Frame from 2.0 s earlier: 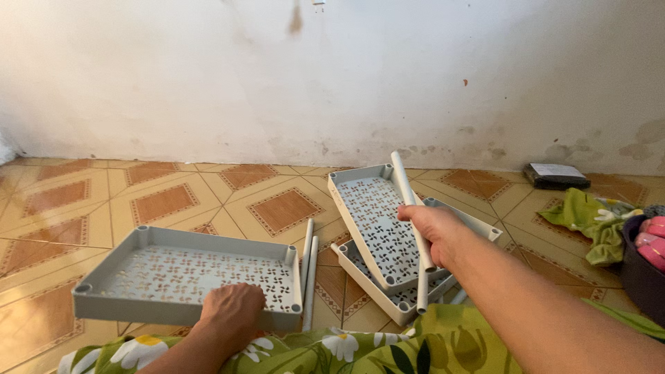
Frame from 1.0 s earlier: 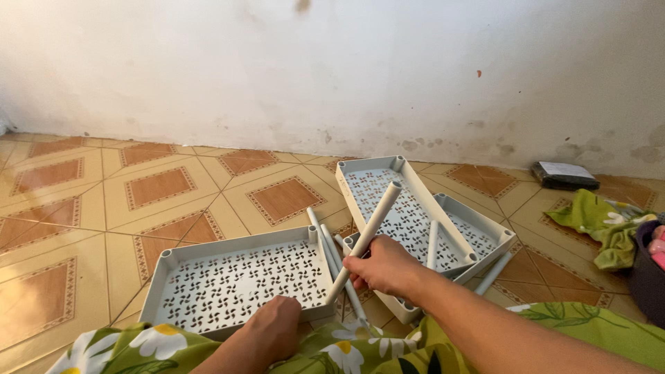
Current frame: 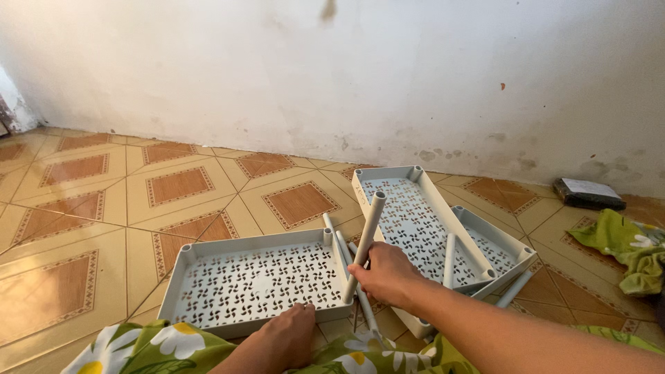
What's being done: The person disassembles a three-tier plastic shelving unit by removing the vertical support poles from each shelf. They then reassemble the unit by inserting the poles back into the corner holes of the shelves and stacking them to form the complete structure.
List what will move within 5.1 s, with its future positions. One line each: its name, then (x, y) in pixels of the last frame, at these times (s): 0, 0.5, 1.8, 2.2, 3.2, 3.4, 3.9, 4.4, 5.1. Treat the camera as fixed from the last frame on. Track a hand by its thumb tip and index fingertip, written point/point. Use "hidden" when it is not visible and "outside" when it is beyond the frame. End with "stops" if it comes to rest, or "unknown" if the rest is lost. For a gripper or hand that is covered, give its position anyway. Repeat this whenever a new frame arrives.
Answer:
grey perforated shelf tray: (260, 283) (254, 284) (292, 175) (308, 144) (361, 140) (349, 165) (354, 120) (332, 140) (343, 157)
grey plastic pole: (364, 246) (343, 235) (409, 3) outside (326, 5) (348, 11) (281, 60) stops
grey plastic pole: (449, 262) (449, 262) (449, 262) (449, 262) (449, 262) (449, 262) (449, 262) (451, 273) (563, 92)
left hand: (309, 348)/(303, 323) (303, 319)/(295, 311) (378, 187)/(400, 138) (378, 169)/(400, 108) outside/(343, 35) outside/(331, 34) (313, 94)/(330, 129) (297, 145)/(318, 150) (273, 146)/(289, 153)
right hand: (352, 270)/(362, 275) (333, 252)/(347, 263) (402, 58)/(396, 94) (488, 91)/(449, 159) (432, 100)/(422, 139) (428, 112)/(401, 143) (429, 80)/(402, 114) (439, 277)/(443, 298) (490, 125)/(482, 134)

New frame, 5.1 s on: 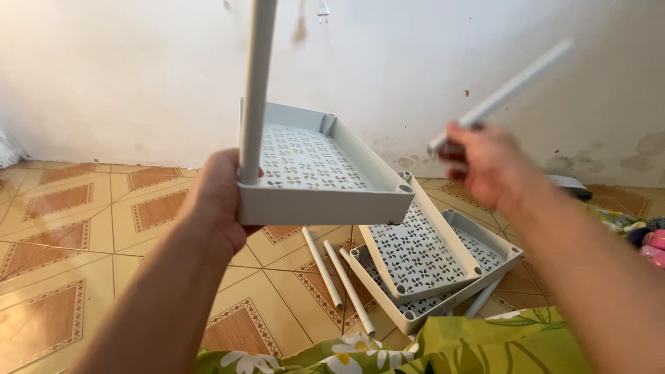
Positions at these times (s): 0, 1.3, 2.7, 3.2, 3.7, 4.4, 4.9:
grey perforated shelf tray: (317, 166) (305, 121) (319, 108) (377, 110) (386, 144) (392, 177) (385, 175)
grey plastic pole: (501, 96) (419, 10) outside outside (256, 106) (245, 162) (236, 138)
left hand: (250, 160)/(266, 166) (216, 110)/(240, 117) (242, 113)/(274, 115) (175, 105)/(168, 129) (347, 67)/(325, 113) (361, 106)/(357, 137) (360, 99)/(357, 129)
right hand: (451, 128)/(445, 137) (437, 17)/(407, 46) (416, 23)/(455, 55) (430, 67)/(466, 58) (400, 99)/(418, 59) (402, 113)/(398, 78) (396, 115)/(397, 83)

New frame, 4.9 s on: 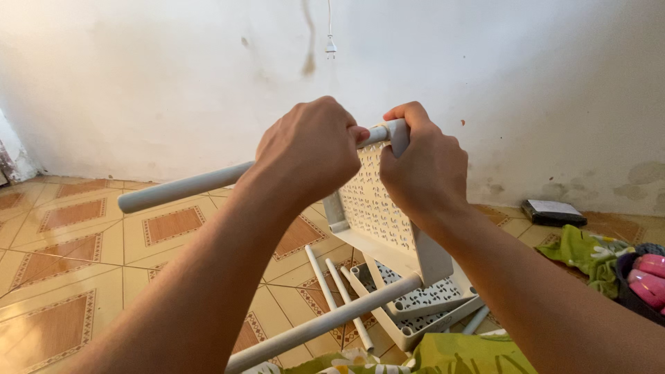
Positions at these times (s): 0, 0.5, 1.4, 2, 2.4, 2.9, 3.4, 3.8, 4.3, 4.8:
grey perforated shelf tray: (379, 203) (381, 178) (324, 219) (252, 211) (263, 233) (259, 227) (290, 255) (285, 229) (292, 191) (270, 173)
grey plastic pole: (322, 324) (271, 160) (186, 80) stops
grey plastic pole: (253, 169) (83, 104) stops
grey plastic pole: (348, 301) (348, 301) (348, 301) (341, 296) (343, 298) (377, 220) (418, 170) (422, 141) (449, 132) (478, 139)
left hand: (358, 138)/(355, 162) (416, 232)/(388, 279) (298, 223)/(302, 242) (190, 218)/(192, 237) (175, 230)/(195, 223) (158, 217)/(186, 212) (172, 214)/(199, 229) (127, 214)/(185, 203) (337, 196)/(311, 208) (313, 173)/(277, 194)
right hand: (389, 151)/(390, 124) (451, 140)/(466, 132) (397, 191)/(384, 209) (351, 345)/(351, 341) (365, 345)/(371, 343) (375, 252)/(374, 253) (419, 178)/(411, 205) (409, 190)/(399, 204) (410, 175)/(400, 188) (472, 133)/(450, 148)

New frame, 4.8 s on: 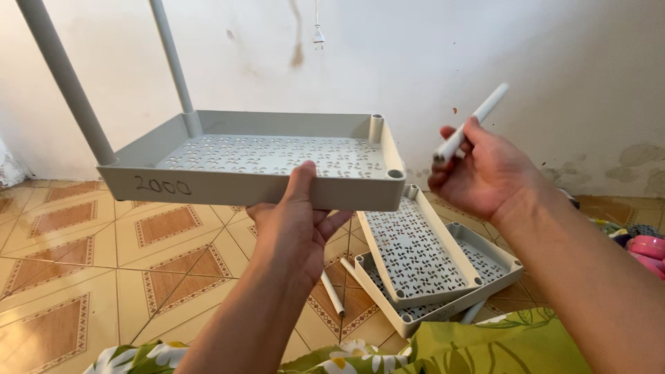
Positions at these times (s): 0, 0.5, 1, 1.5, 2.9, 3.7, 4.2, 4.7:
grey perforated shelf tray: (265, 161) (254, 159) (256, 156) (227, 167) (228, 183) (259, 169) (264, 159) (277, 168)
grey plastic pole: (472, 123) (445, 83) (411, 87) (380, 51) stops
grey plastic pole: (331, 293) (331, 293) (331, 293) (331, 293) (380, 175) (449, 53) (416, 55) (410, 48)
left hand: (307, 159)/(273, 182) (296, 157)/(261, 180) (301, 156)/(268, 175) (263, 161)/(261, 177) (259, 190)/(264, 196) (284, 177)/(295, 190) (291, 167)/(286, 183) (289, 174)/(296, 186)
right hand: (466, 117)/(444, 132) (413, 97)/(405, 122) (374, 138)/(381, 136) (383, 203)/(389, 227) (361, 208)/(363, 213) (387, 105)/(392, 106) (382, 127)/(390, 128) (377, 118)/(382, 118)

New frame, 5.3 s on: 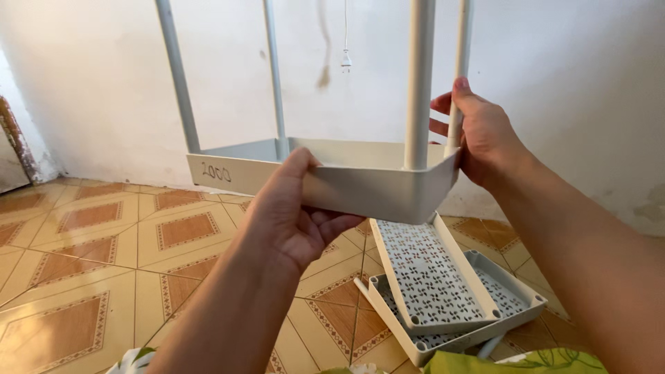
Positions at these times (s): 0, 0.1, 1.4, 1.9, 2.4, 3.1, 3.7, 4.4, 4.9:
grey perforated shelf tray: (324, 175) (320, 168) (315, 144) (320, 155) (294, 232) (300, 269) (309, 296) (308, 284) (308, 284)
grey perforated shelf tray: (430, 272) (430, 272) (430, 272) (430, 272) (430, 272) (416, 238) (421, 190) (333, 160) (312, 179)
grey plastic pole: (460, 75) (460, 69) (465, 61) (457, 71) (364, 213) stops
left hand: (312, 147)/(327, 171) (315, 145)/(328, 167) (303, 121)/(319, 141) (302, 128)/(321, 150) (295, 244)/(304, 247) (315, 287)/(299, 303) (314, 328)/(314, 335) (307, 294)/(291, 301) (343, 183)/(330, 198)
right hand: (462, 73)/(436, 102) (452, 77)/(435, 96) (443, 88)/(456, 92) (439, 85)/(429, 95) (430, 273)/(432, 280) (439, 303)/(452, 305) (463, 223)/(472, 227) (392, 181)/(402, 175) (379, 201)/(385, 194)

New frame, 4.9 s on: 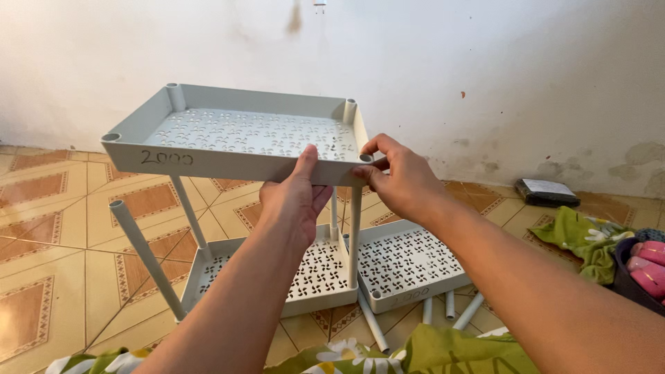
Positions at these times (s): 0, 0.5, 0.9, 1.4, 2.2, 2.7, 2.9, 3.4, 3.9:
grey perforated shelf tray: (247, 135) (252, 148) (247, 157) (251, 156) (255, 159) (261, 161) (262, 161) (270, 162) (275, 161)
grey plastic pole: (354, 235) (360, 233) (356, 241) (348, 247) stops
grey plastic pole: (334, 213) (334, 213) (337, 216) (342, 220) (340, 225) (340, 225) (340, 225) hidden hidden
left hand: (312, 145)/(299, 165) (307, 152)/(292, 179) (315, 165)/(286, 185) (304, 169)/(290, 187) (308, 169)/(290, 189) (303, 177)/(290, 186) (299, 181)/(291, 190) (296, 179)/(288, 192) (303, 179)/(291, 192)
right hand: (356, 168)/(363, 159) (355, 198)/(357, 193) (356, 208)/(363, 206) (363, 221)/(362, 218) (349, 129)/(345, 133) (356, 123)/(348, 129) (351, 127)/(341, 138) (356, 139)/(346, 151) (360, 138)/(361, 139)

